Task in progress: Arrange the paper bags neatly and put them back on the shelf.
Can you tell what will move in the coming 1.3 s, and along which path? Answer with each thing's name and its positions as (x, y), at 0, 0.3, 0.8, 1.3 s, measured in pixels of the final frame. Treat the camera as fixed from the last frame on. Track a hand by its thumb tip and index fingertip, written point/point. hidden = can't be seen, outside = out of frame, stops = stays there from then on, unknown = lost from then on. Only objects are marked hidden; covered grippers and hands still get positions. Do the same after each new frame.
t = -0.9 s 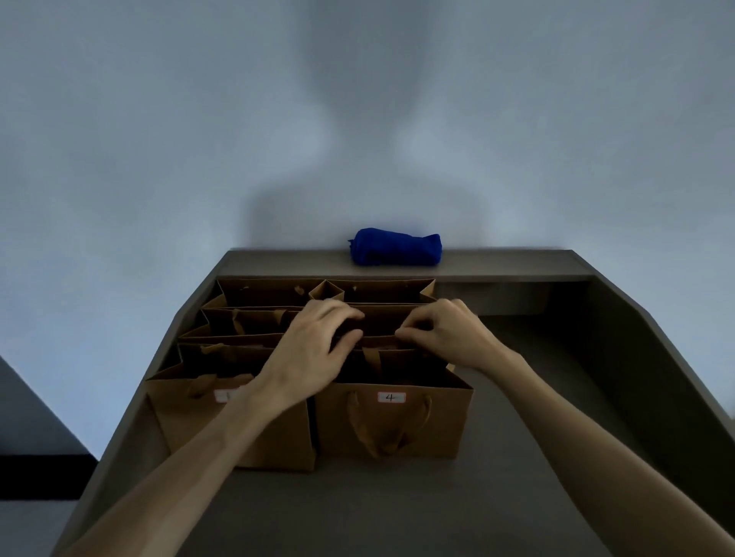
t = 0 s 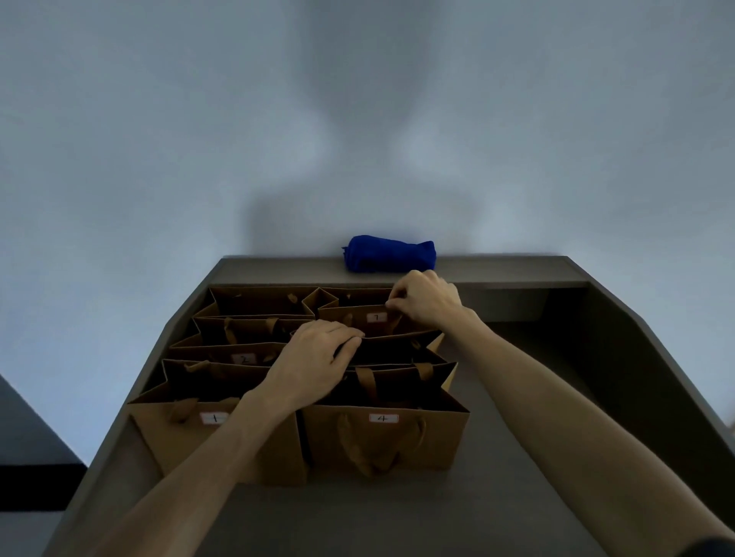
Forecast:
brown paper bag labeled 5: (382, 351) (385, 351) (383, 338) (380, 336)
left hand: (357, 338)/(367, 330) (356, 337)/(367, 329) (359, 328)/(359, 302) (338, 349)/(335, 315)
right hand: (388, 299)/(390, 299) (387, 293)/(390, 294) (408, 285)/(402, 285) (453, 336)/(439, 338)

